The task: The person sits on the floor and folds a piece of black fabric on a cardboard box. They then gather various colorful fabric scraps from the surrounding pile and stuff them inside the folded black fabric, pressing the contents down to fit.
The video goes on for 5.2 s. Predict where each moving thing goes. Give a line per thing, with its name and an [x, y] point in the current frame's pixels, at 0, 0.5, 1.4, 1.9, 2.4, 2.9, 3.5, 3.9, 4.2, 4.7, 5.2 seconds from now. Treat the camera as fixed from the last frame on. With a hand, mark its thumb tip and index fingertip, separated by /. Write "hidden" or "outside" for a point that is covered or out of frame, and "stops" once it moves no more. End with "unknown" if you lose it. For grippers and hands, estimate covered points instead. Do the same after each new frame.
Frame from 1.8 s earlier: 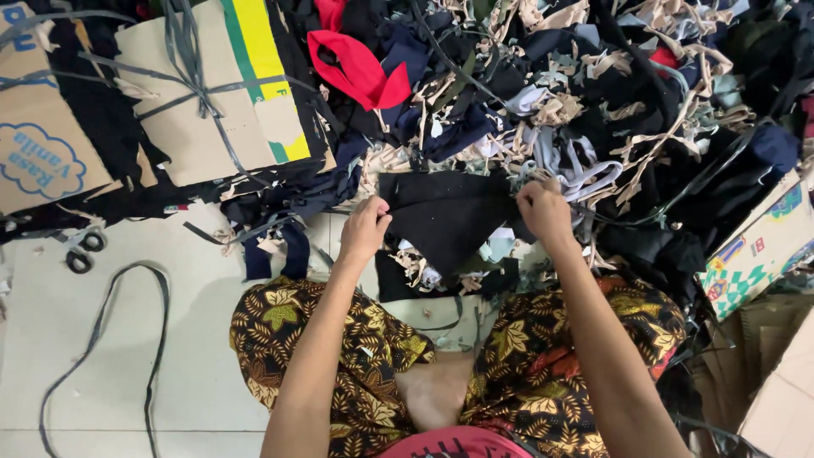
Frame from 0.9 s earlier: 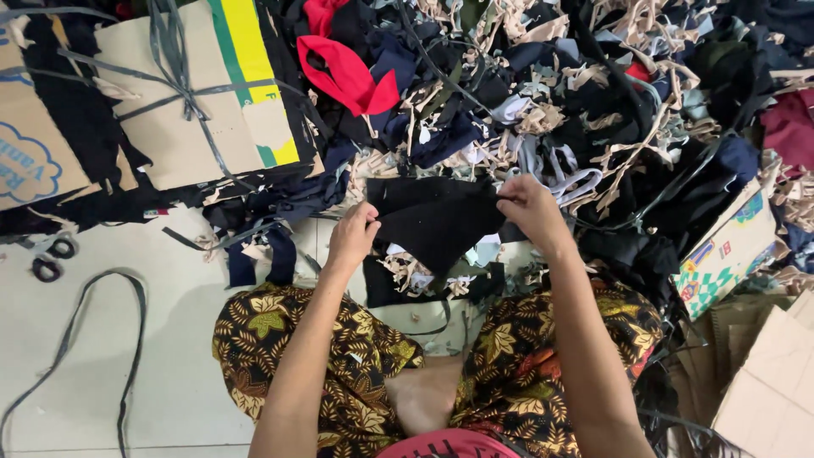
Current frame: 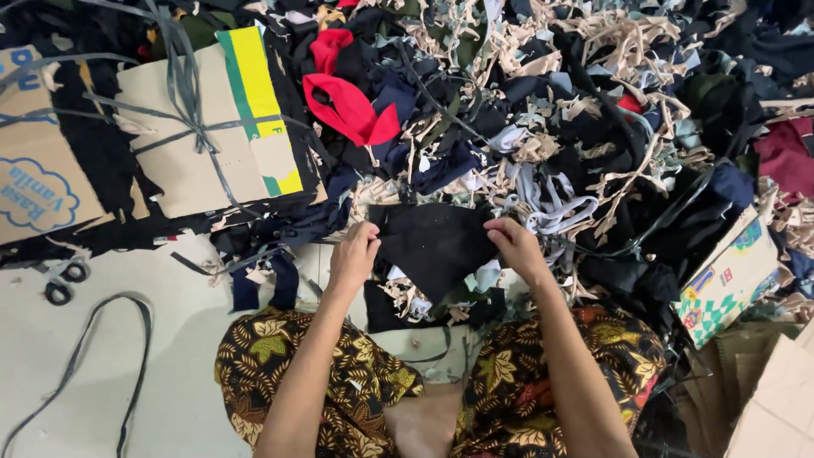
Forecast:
triangular black fabric piece: [432, 251] [437, 247] [432, 244] [413, 254] [386, 255] [446, 289] stops
black fabric scrap: hidden hidden hidden hidden [361, 158] [439, 200] [556, 97] [545, 137] [488, 208] [457, 227] [434, 260]
red fabric scrap: [350, 111] [350, 111] [350, 111] [350, 111] [350, 111] [388, 159] [377, 81] [356, 196] stops
left hand: [379, 242]/[376, 233] [376, 241]/[374, 229] [445, 278]/[442, 240] [446, 266]/[437, 235] [366, 159]/[361, 167] [453, 244]/[429, 229] [418, 103]/[386, 66] [446, 159]/[452, 169] [438, 177]/[447, 174] [376, 219]/[362, 189] [450, 266]/[437, 224]
right hand: [490, 235]/[486, 225] [491, 230]/[491, 215] [444, 261]/[455, 230] [451, 256]/[456, 225] [430, 245]/[424, 231] [448, 172]/[443, 169] [591, 114]/[598, 84] [564, 151]/[575, 125] [533, 202]/[527, 196] [563, 226]/[571, 208] [459, 180]/[435, 201]

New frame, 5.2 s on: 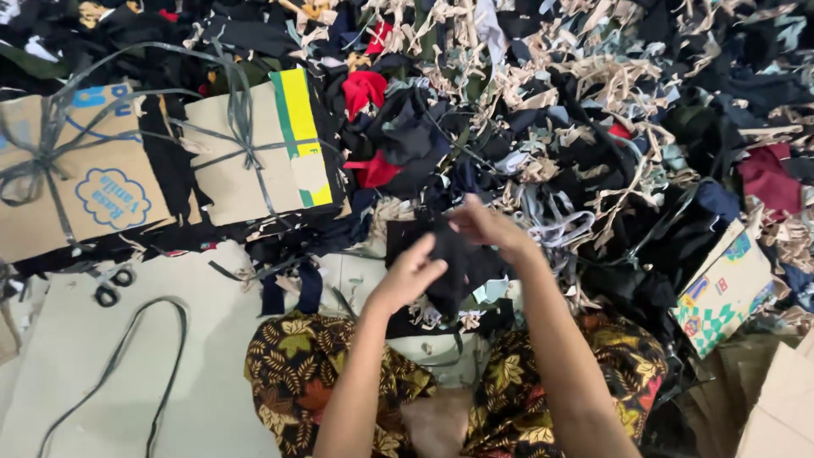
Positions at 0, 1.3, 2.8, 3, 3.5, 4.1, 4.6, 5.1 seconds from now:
black fabric scrap: [446, 261] [464, 269] [481, 272] [480, 276] [475, 284] [453, 289] [454, 278] [441, 281]
left hand: [461, 262]/[449, 228] [457, 247]/[452, 226] [481, 257]/[484, 247] [480, 260]/[476, 248] [436, 272]/[430, 278] [464, 290]/[464, 285] [439, 302]/[431, 282] [453, 305]/[438, 287]
right hand: [468, 191]/[447, 212] [481, 282]/[484, 273] [508, 262]/[501, 250] [505, 252]/[495, 251] [509, 267]/[496, 266] [478, 315]/[478, 299] [502, 267]/[507, 263] [474, 289]/[487, 296]

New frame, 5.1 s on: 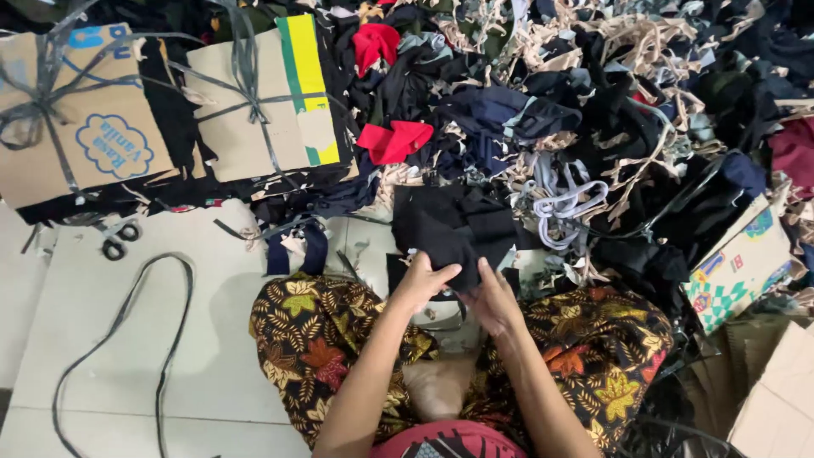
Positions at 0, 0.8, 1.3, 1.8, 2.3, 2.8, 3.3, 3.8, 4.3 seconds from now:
left hand: [458, 269]/[444, 251] [410, 250]/[381, 251] [407, 253]/[387, 251] [417, 281]/[393, 259] [401, 276]/[383, 264] [409, 287]/[393, 268] [414, 289]/[405, 273] [417, 288]/[402, 275] [442, 283]/[427, 262]
right hand: [480, 252]/[492, 260] [501, 239]/[528, 202] [498, 247]/[534, 197] [500, 275]/[527, 235] [419, 252]/[424, 238] [428, 198]/[429, 194] [413, 210]/[413, 186] [425, 207]/[413, 194] [420, 208]/[410, 190]

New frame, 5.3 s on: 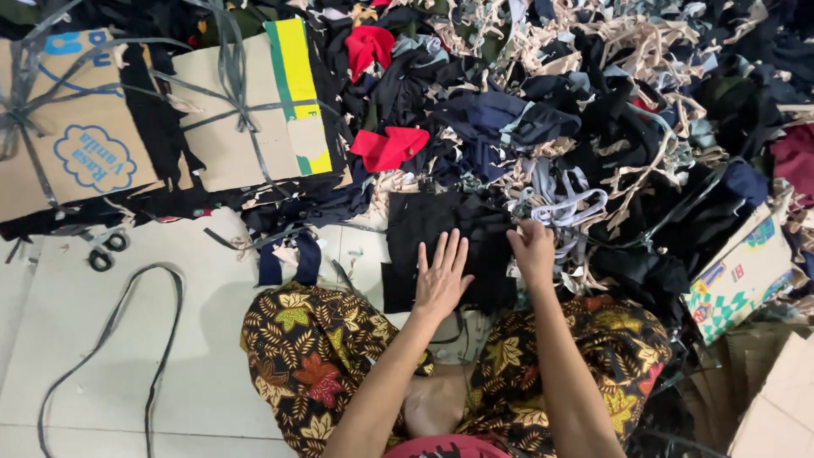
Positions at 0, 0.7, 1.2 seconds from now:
right hand: [507, 231]/[523, 225] [503, 207]/[502, 207] [491, 215]/[494, 195]

